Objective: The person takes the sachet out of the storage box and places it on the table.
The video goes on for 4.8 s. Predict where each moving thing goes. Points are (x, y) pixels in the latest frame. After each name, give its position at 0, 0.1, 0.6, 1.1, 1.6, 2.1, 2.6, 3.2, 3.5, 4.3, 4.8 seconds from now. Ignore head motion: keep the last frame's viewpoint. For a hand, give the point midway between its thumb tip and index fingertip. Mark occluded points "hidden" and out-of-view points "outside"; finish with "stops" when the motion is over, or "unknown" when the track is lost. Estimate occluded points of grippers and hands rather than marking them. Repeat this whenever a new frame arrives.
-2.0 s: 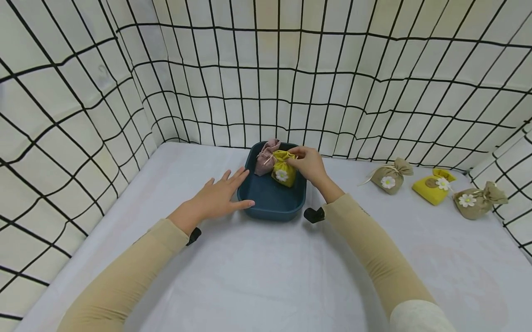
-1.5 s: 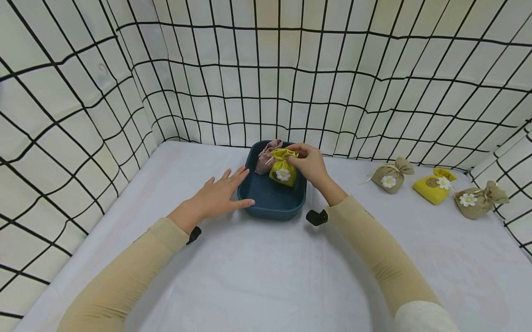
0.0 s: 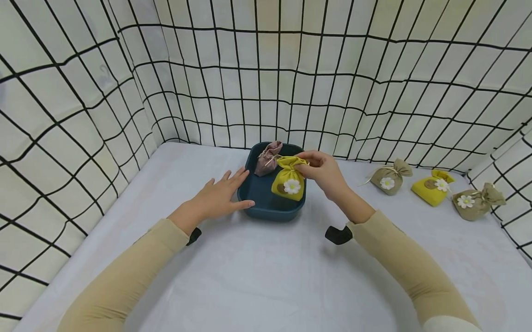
yellow sachet with white flower: (288, 181) (289, 181) (299, 183) (314, 184) (330, 187) (342, 188) (359, 198) (375, 201) (385, 204) (396, 208) (398, 209)
right hand: (285, 162) (286, 163) (297, 163) (311, 164) (328, 166) (343, 170) (358, 181) (377, 187) (387, 187) (395, 191) (397, 192)

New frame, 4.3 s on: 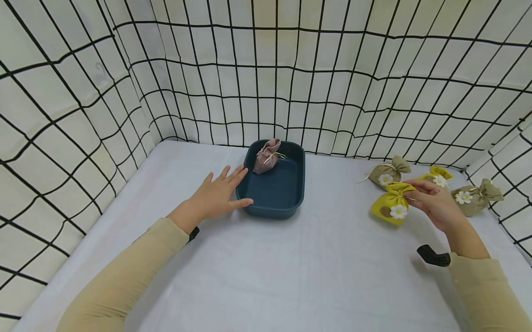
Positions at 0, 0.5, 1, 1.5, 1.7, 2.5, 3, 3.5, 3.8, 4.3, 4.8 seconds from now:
right hand: (393, 188) (395, 189) (391, 186) (389, 185) (392, 185) (398, 173) (377, 161) (349, 147) (335, 138) (317, 130) (291, 132)

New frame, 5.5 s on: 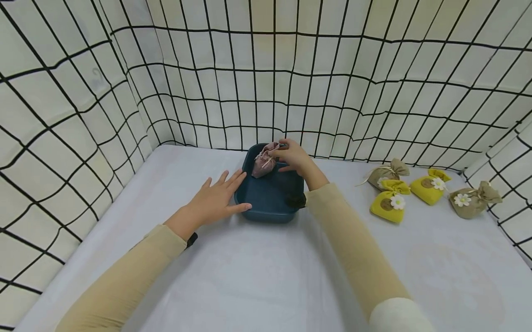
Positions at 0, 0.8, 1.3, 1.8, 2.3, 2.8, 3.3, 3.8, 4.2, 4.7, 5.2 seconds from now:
pink sachet with white flower: (264, 161) (263, 162) (263, 163) (264, 163) (268, 159) (273, 155) (278, 156) (286, 158) (287, 159) (294, 161) (300, 163)
right hand: (265, 146) (256, 157) (255, 158) (256, 157) (260, 149) (264, 144) (270, 143) (276, 145) (279, 147) (285, 148) (290, 152)

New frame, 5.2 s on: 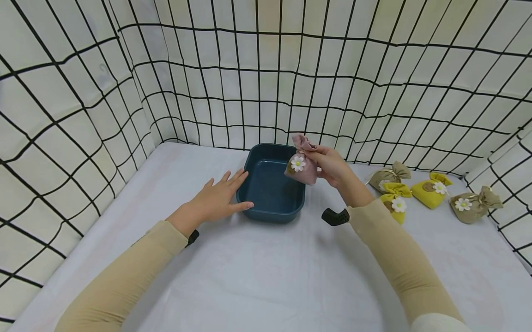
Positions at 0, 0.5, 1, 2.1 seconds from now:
pink sachet with white flower: (303, 163) (311, 166) (323, 171) (369, 177)
right hand: (293, 152) (302, 153) (314, 156) (364, 163)

